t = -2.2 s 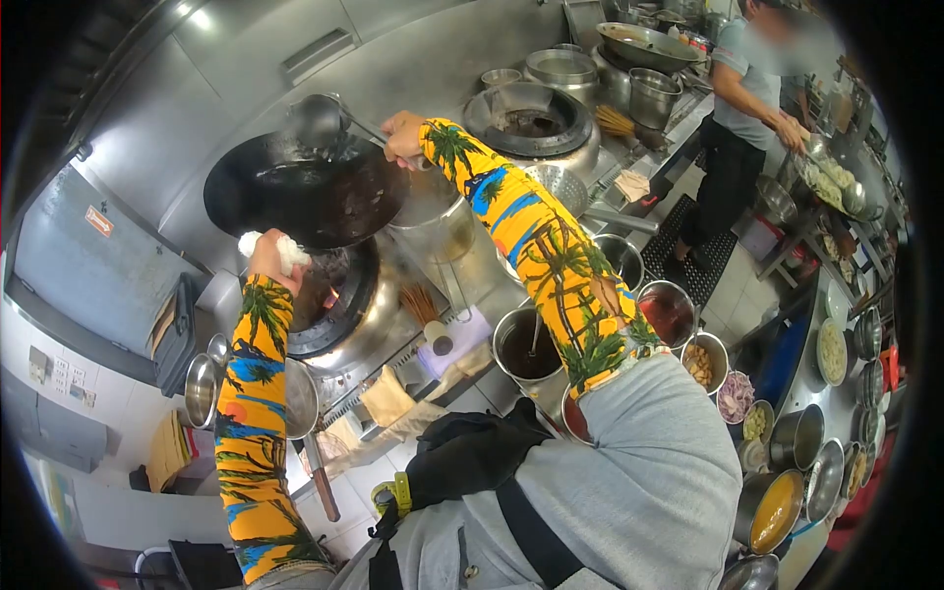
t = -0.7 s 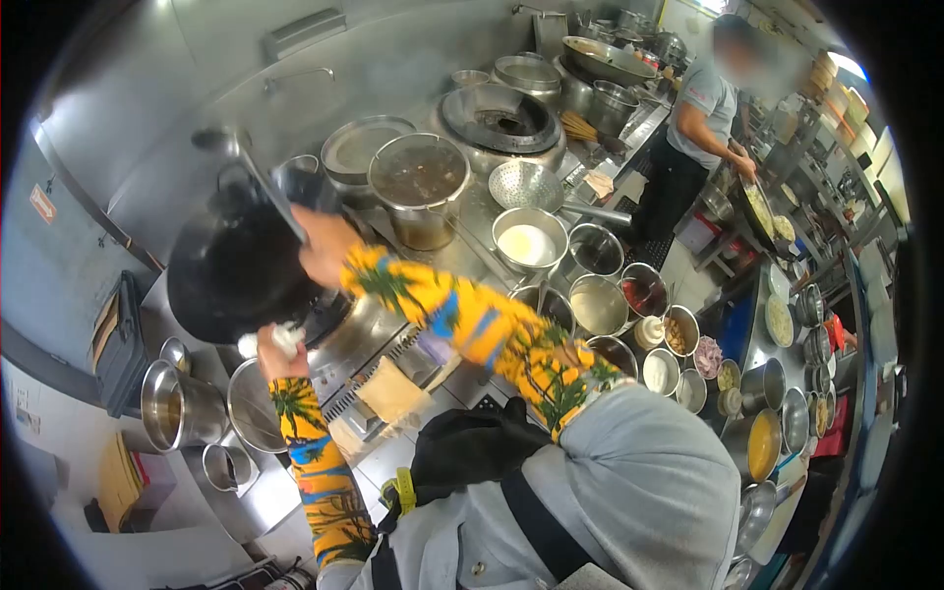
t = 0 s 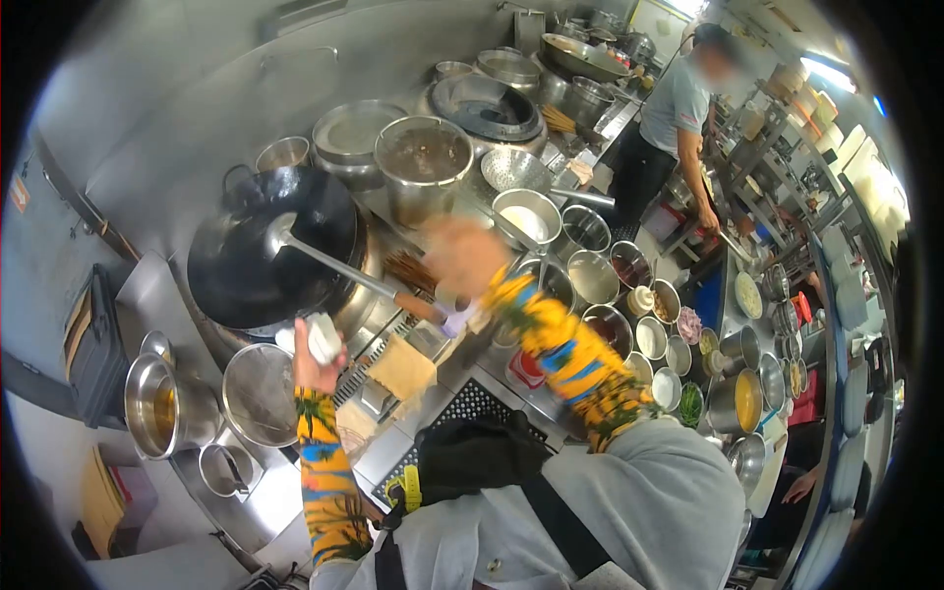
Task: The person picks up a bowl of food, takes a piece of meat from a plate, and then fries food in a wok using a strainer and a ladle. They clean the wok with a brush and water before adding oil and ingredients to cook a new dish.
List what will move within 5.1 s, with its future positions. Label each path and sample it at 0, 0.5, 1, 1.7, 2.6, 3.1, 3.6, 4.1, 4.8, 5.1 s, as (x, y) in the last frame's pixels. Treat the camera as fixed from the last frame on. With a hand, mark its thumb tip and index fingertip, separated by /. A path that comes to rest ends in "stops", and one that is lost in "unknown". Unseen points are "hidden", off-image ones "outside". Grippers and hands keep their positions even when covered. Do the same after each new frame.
long steel ladle with wooden grip: (351, 273) (351, 273) (351, 273) (351, 273) (345, 268) (347, 279) (402, 319) (386, 293) (360, 249) (346, 262)
folded white cloth: (314, 338) (329, 427) (331, 433) (326, 444) (349, 422) hidden hidden hidden (350, 411) (356, 410)
left hand: (299, 325)/(319, 324) (351, 438)/(321, 428) (355, 443)/(328, 431) (349, 450)/(327, 440) (356, 438)/(327, 421) unknown
right hand: (444, 259)/(440, 244) (509, 221)/(510, 222) (518, 196)/(521, 199) (518, 219)/(518, 220) (404, 315)/(393, 293) (435, 359)/(420, 330) (463, 364)/(453, 333) (443, 366)/(433, 335) (428, 354)/(416, 297) (415, 332)/(395, 298)

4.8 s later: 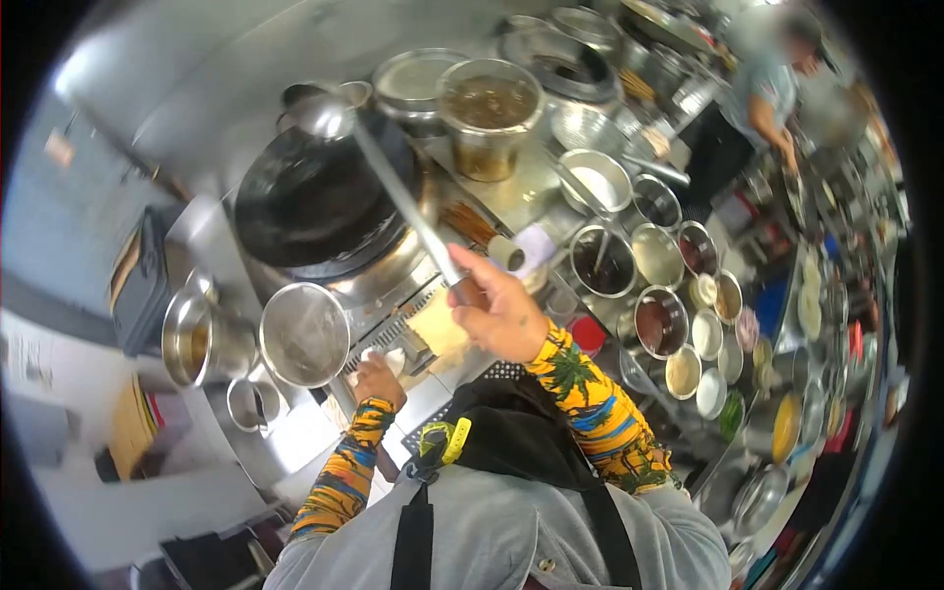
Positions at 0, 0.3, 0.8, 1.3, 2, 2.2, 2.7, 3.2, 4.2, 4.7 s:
long steel ladle with wooden grip: (398, 195) (388, 208) (408, 241) stops
left hand: (393, 385)/(367, 353) (399, 381)/(369, 351) (500, 398)/(509, 379) (562, 440)/(586, 428) (565, 439)/(582, 428) (558, 447)/(574, 435) (535, 433)/(549, 418) (549, 441)/(563, 427) (598, 474)/(610, 461) (540, 442)/(548, 423)
right hand: (460, 317)/(455, 252) (455, 289)/(438, 251) (549, 365)/(550, 339) (672, 511)/(681, 498) outside outside outside outside (687, 585)/(691, 589) (732, 457)/(737, 447)

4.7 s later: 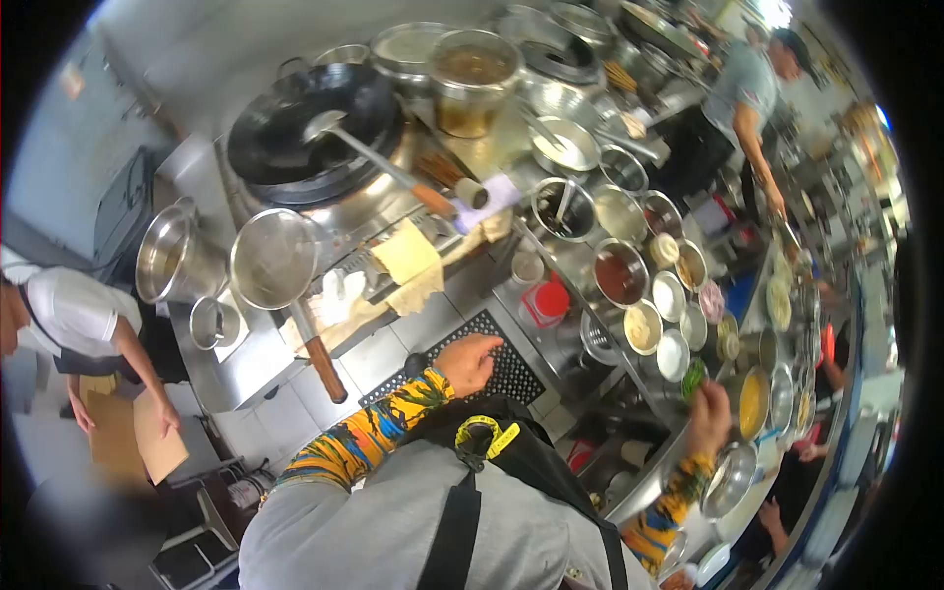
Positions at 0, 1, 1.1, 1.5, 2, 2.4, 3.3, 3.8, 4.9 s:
long steel ladle with wooden grip: (381, 162) (420, 24) (422, 33) (397, 27) (391, 87) (422, 124) (437, 127) (441, 126) (276, 113)
left hand: (490, 361)/(499, 342) (338, 289)/(329, 277) (342, 296)/(333, 285) (317, 297)/(312, 284) (330, 247)/(334, 247) (328, 161)/(336, 177) (327, 164)/(345, 169) (322, 163)/(333, 171) (338, 292)/(316, 283)
right hand: (695, 406)/(701, 396) (422, 32)/(424, 35) (421, 33)/(420, 34) (416, 6)/(408, 16) (430, 73)/(422, 83) (488, 111)/(462, 115) (518, 121)/(484, 118) (527, 117)/(489, 113) (295, 166)/(273, 131)

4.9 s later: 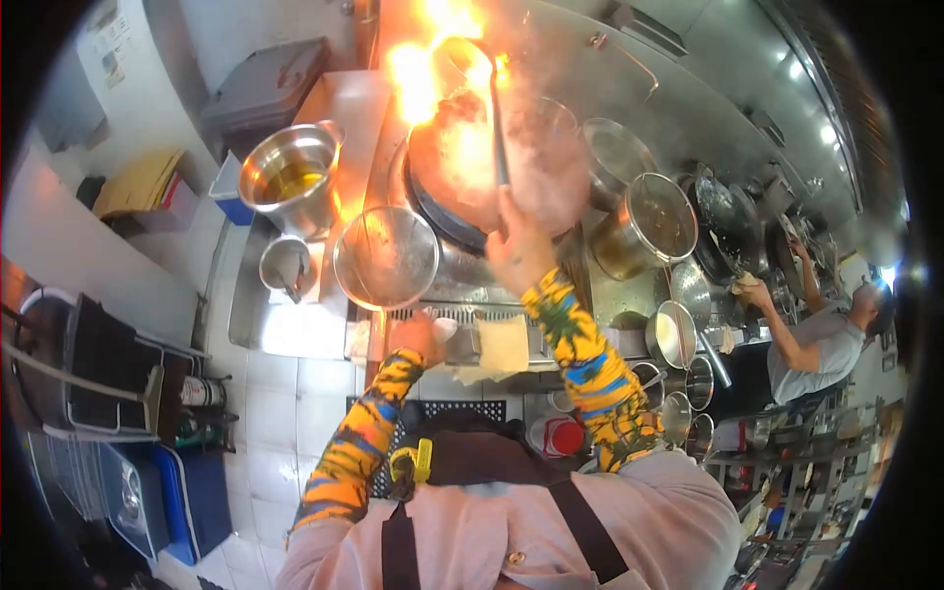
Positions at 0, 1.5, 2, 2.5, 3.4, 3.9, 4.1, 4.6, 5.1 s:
long steel ladle with wooden grip: (499, 147) (270, 186) stops
folded white cloth: (440, 330) (504, 273) (490, 235) (473, 228) (455, 221) (460, 224) (458, 223) (457, 221) (437, 223)
bamboo wok brush: hidden (580, 307) (571, 178) (452, 177) (553, 163) (501, 133) (494, 148) (539, 149) (544, 226)
left hand: (434, 345)/(418, 319) (482, 245)/(509, 261) (498, 224)/(495, 229) (483, 214)/(485, 225) (473, 211)/(467, 218) (473, 217)/(471, 223) (471, 217)/(471, 222) (468, 215)/(466, 221) (451, 220)/(448, 225)
right hand: (498, 233)/(505, 185) (600, 332)/(604, 324) (614, 205)/(614, 181) (480, 172)/(481, 161) (556, 184)/(561, 185) (497, 131)/(503, 127) (487, 148)/(495, 138) (546, 143)/(552, 142) (562, 247)/(556, 227)

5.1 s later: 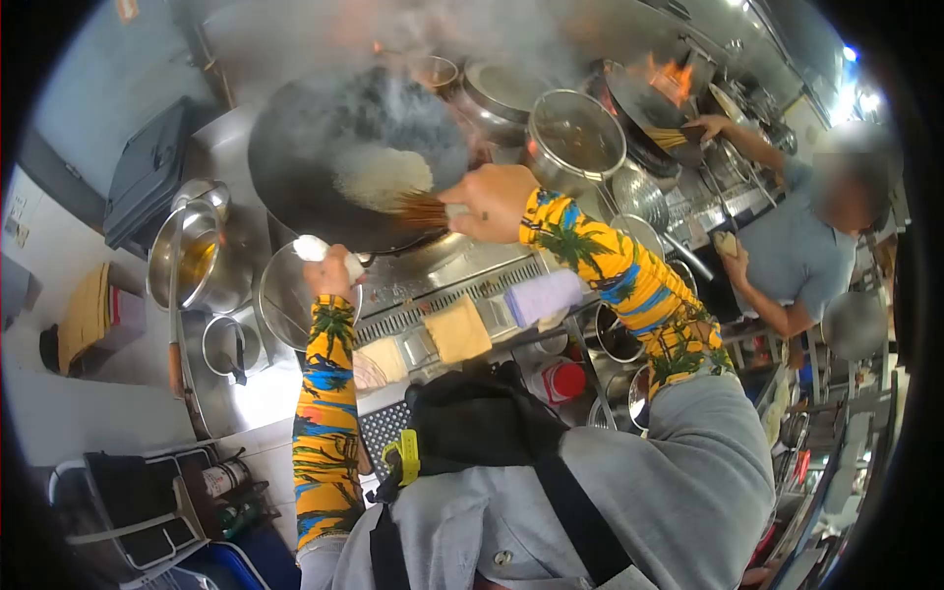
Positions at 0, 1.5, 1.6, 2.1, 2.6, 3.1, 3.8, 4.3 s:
black wok: (361, 165) (390, 140) (385, 137) (366, 170) (385, 157) stops
long steel ladle with wooden grip: (174, 288) (174, 288) (174, 288) (174, 288) (174, 288) (175, 282) (514, 72) (530, 95)
folded white cloth: (326, 255) (338, 238) (323, 224) (290, 234) (377, 315) hidden hidden (382, 356)
bamboo wok brush: (435, 211) (444, 155) (385, 192) (529, 221) (524, 251) stops
left hand: (339, 245)/(341, 250) (370, 240)/(331, 216) (364, 228)/(324, 210) (318, 223)/(310, 229) (392, 324)/(365, 305) (402, 374)/(367, 352) (395, 346)/(375, 324) (433, 366)/(417, 347)
right hand: (454, 235)/(443, 211) (456, 183)/(459, 167) (436, 212)/(441, 182) (542, 252)/(555, 229) (407, 290)/(398, 274) (150, 344)/(163, 349) (527, 103)/(526, 96) (532, 93)/(532, 85)

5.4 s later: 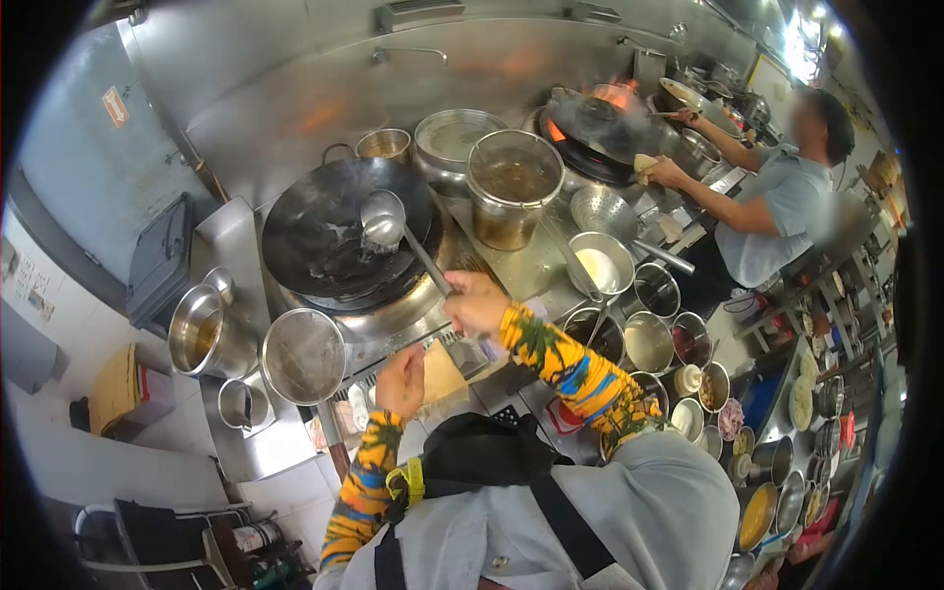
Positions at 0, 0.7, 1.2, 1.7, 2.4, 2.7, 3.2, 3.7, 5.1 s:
long steel ladle with wooden grip: (422, 257) (214, 308) (207, 345) hidden hidden hidden hidden hidden hidden
small steel bowl of tofu: hidden hidden hidden outside outside outside (672, 582) (629, 547) (309, 357)
left hand: (419, 359)/(417, 349) (240, 353)/(236, 349) (209, 383)/(209, 387) (283, 318)/(279, 305) (638, 515)/(649, 504) (648, 542)/(660, 535) (651, 554)/(649, 561) (628, 528)/(646, 530) (289, 380)/(294, 382)
right hand: (441, 310)/(441, 292) (587, 292)/(594, 267) (603, 272)/(604, 268) (620, 426)/(626, 416) outside outside outside (648, 579)/(642, 581) (524, 425)/(520, 435)

